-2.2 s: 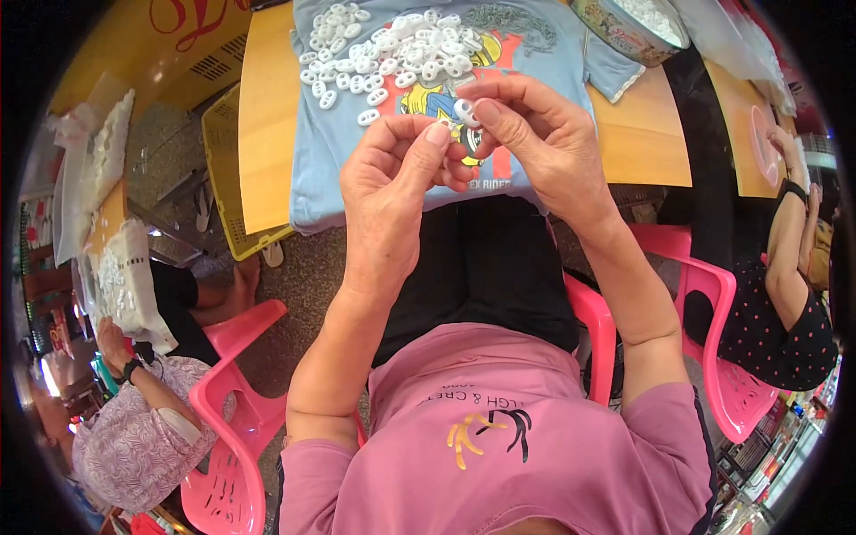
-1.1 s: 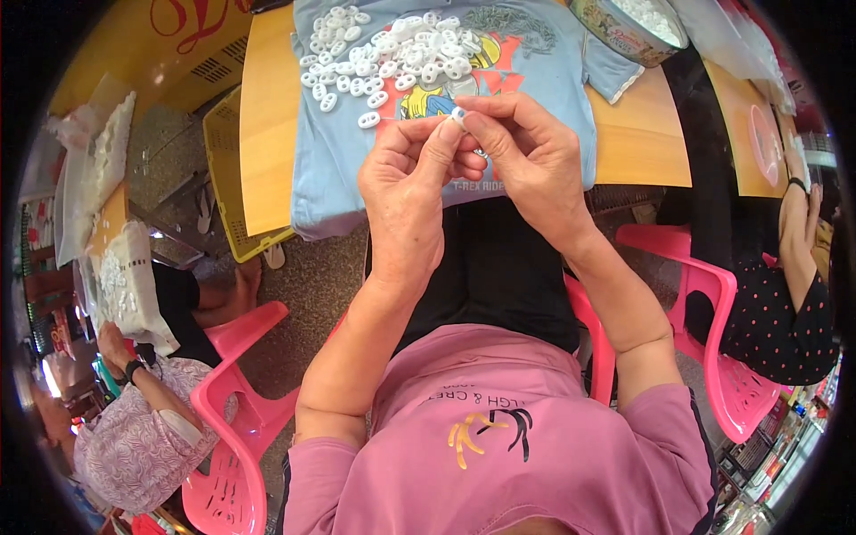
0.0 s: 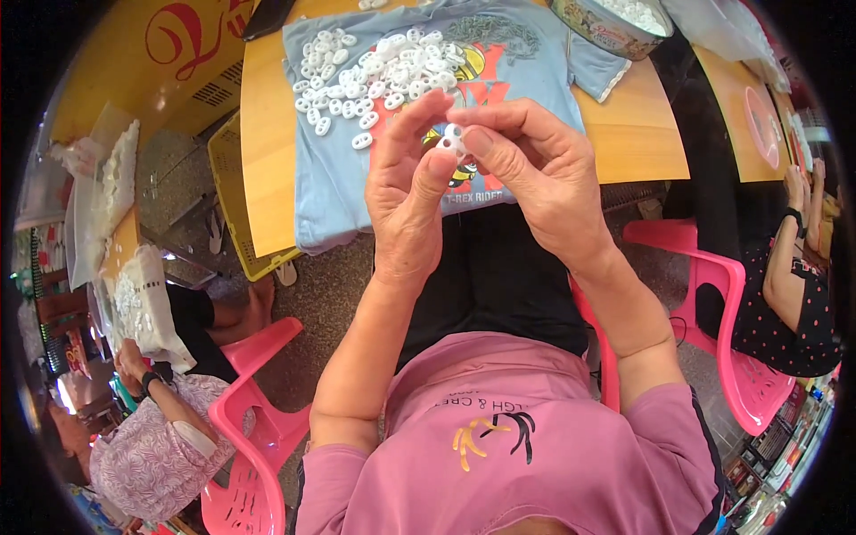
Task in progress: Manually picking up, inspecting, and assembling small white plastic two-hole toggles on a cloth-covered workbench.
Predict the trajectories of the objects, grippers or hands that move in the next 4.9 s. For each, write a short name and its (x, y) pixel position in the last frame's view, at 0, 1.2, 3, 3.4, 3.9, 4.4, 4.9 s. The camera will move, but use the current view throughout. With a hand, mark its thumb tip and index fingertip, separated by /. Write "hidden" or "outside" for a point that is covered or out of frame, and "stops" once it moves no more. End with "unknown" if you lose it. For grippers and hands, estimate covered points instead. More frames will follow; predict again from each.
white two-hole toggle shell: (453, 136) (431, 158) (212, 189) hidden hidden hidden hidden
left hand: (439, 148)/(432, 99) (418, 169)/(446, 110) (226, 185)/(220, 169) (238, 186)/(219, 173) (343, 168)/(335, 145) (364, 161)/(359, 143) (372, 127)/(375, 115)
right hand: (475, 140)/(459, 119) (456, 160)/(435, 137) (445, 125)/(436, 112) (380, 98)/(378, 90) (381, 97)/(376, 85) (371, 95)/(375, 88) (387, 100)/(386, 105)

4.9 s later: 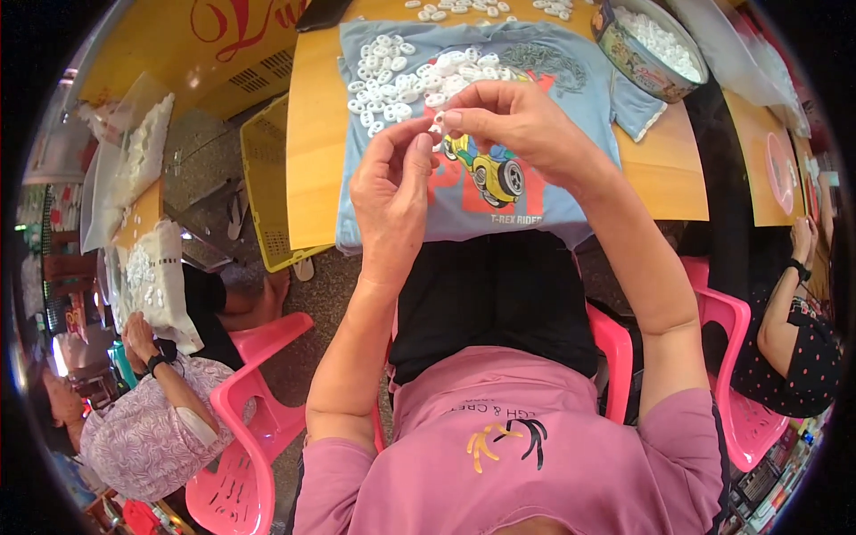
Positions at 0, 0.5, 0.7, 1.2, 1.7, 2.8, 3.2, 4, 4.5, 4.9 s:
small white toggle plunger: (439, 123) (497, 136) (502, 136) (531, 158) (526, 163) (525, 162) (514, 153) (540, 157) stops
left hand: (429, 139)/(432, 128) (483, 144)/(481, 131) (496, 152)/(493, 137) (527, 169)/(525, 160) (525, 169)/(524, 160) (521, 166)/(520, 159) (512, 154)/(512, 151) (537, 164)/(537, 159) stops
right hand: (449, 116)/(443, 119) (509, 133)/(490, 121) (517, 145)/(507, 128) (542, 166)/(543, 156) (577, 123)/(581, 113) (585, 92)/(590, 84) (585, 98)/(582, 95) (561, 148)/(549, 147) stops

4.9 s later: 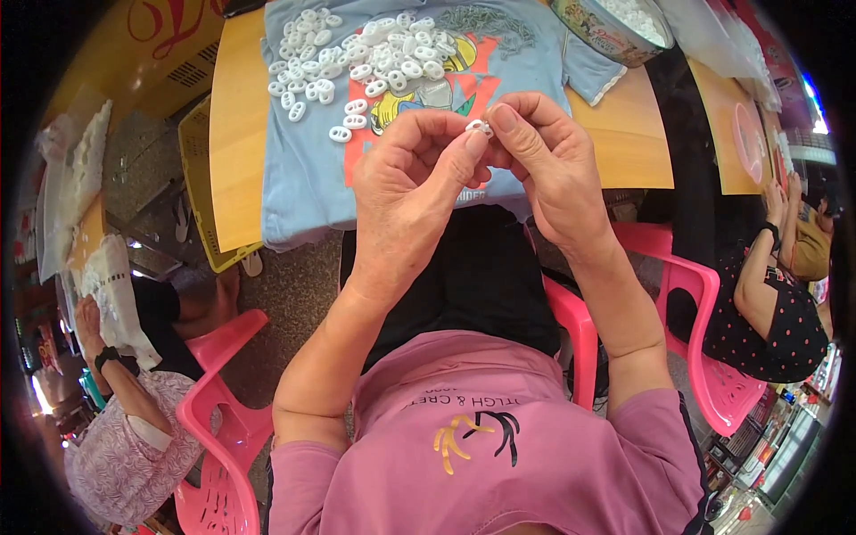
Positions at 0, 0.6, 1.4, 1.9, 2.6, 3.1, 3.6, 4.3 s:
white two-hole toggle shell: (354, 122) (354, 122) (354, 122) (354, 122) (354, 122) (393, 122) (446, 125) (449, 124)
small white toggle plunger: (477, 127) (482, 129) (472, 136) (479, 148) (371, 167) (352, 167) (427, 140) (430, 136)
tiny metal spring: (488, 131) (492, 133) (482, 140) (487, 153) (382, 166) (363, 166) (439, 146) hidden
left hand: (479, 138)/(474, 129) (481, 136)/(479, 130) (471, 140)/(470, 136) (476, 149)/(473, 151) (367, 172)/(374, 170) (348, 172)/(356, 171) (424, 147)/(426, 147) (430, 140)/(431, 144)
right hand: (507, 113)/(489, 113) (514, 118)/(493, 114) (496, 141)/(488, 127) (497, 148)/(502, 138) (403, 115)/(396, 105) (377, 131)/(364, 117) (464, 117)/(439, 106) (463, 127)/(451, 102)

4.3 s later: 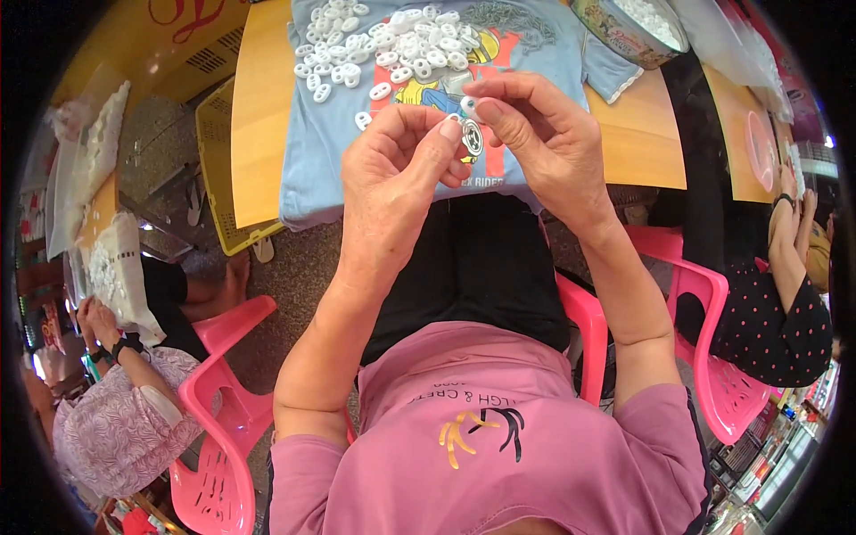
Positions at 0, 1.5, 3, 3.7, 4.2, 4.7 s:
small white toggle plunger: (453, 119) (472, 115) hidden hidden hidden hidden
left hand: (454, 122)/(454, 127) (459, 122)/(467, 103) (251, 131)/(227, 103) (367, 136)/(367, 114) stops
right hand: (485, 112)/(474, 89) (507, 100)/(487, 70) (411, 74)/(402, 65) (417, 69)/(407, 59) (396, 72)/(394, 60) (403, 74)/(397, 62)

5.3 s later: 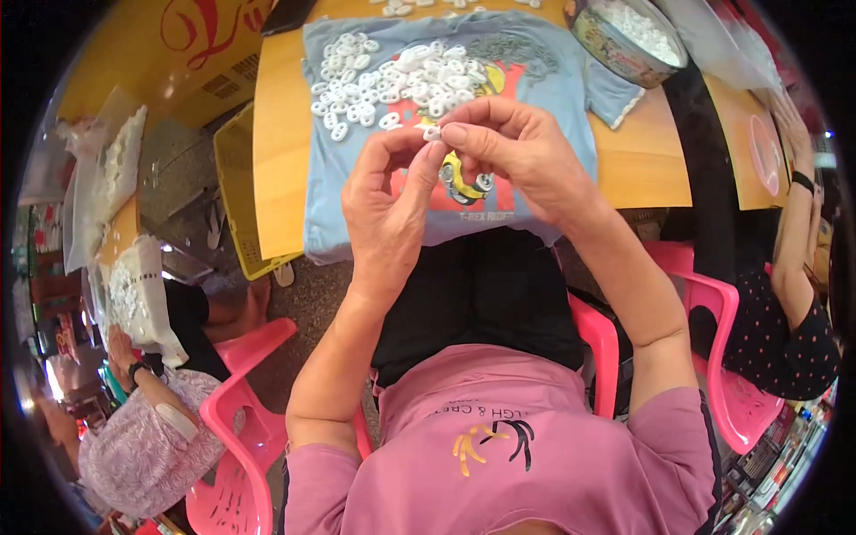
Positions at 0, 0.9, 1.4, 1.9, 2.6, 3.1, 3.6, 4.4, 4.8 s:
small white toggle plunger: (432, 132) (487, 170) (504, 151) (466, 141) (482, 144) (518, 146) (530, 157) stops
tiny metal spring: hidden hidden hidden hidden hidden (533, 139) (540, 160) (535, 163) (533, 165)
left hand: (438, 151)/(430, 141) (486, 178)/(479, 166) (491, 159)/(491, 148) (466, 149)/(457, 141) (481, 153)/(475, 147) (518, 154)/(510, 148) (535, 166)/(524, 159) (526, 171)/(517, 168) (529, 164)/(522, 163)
right hand: (453, 133)/(441, 132) (543, 87)/(543, 79) (544, 90)/(553, 84) (560, 97)/(561, 91) (565, 106)/(564, 99) (550, 135)/(532, 121) (554, 152)/(536, 148) (541, 163)/(536, 161) (549, 159)/(535, 153)

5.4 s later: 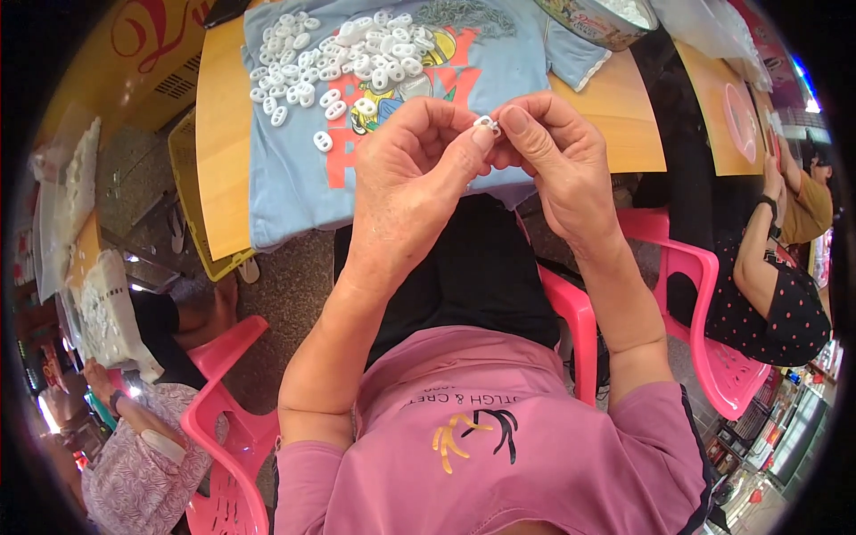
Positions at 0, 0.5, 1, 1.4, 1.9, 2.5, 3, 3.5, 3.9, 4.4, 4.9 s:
small white toggle plunger: (486, 124) (472, 120) (481, 140) (484, 182) (350, 205) (347, 179) (430, 141) (459, 129) stops
white two-hole toggle shell: (365, 106) (365, 106) (365, 106) (365, 106) (365, 106) (367, 114) (459, 104) (485, 108) (509, 105) (494, 114) (483, 113)
tiny metal spring: (496, 130) (493, 138) (490, 146) (428, 174) (361, 209) (357, 180) (441, 145) (469, 136) (475, 130) stops
left hand: (492, 131)/(484, 125) (475, 126)/(469, 129) (480, 142)/(473, 144) (477, 190)/(474, 185) (348, 210)/(351, 206) (344, 182)/(349, 180) (428, 152)/(426, 134) (454, 139)/(454, 126) (461, 127)/(461, 125) (466, 129)/(465, 126) (461, 127)/(459, 131)
right hand: (515, 114)/(496, 118) (490, 120)/(483, 121) (503, 139)/(507, 132) (493, 187)/(502, 181) (419, 143)/(418, 132) (377, 115)/(371, 93) (477, 114)/(454, 85) (494, 124)/(490, 91) (523, 100)/(505, 82) (516, 113)/(490, 91) (504, 116)/(486, 93)

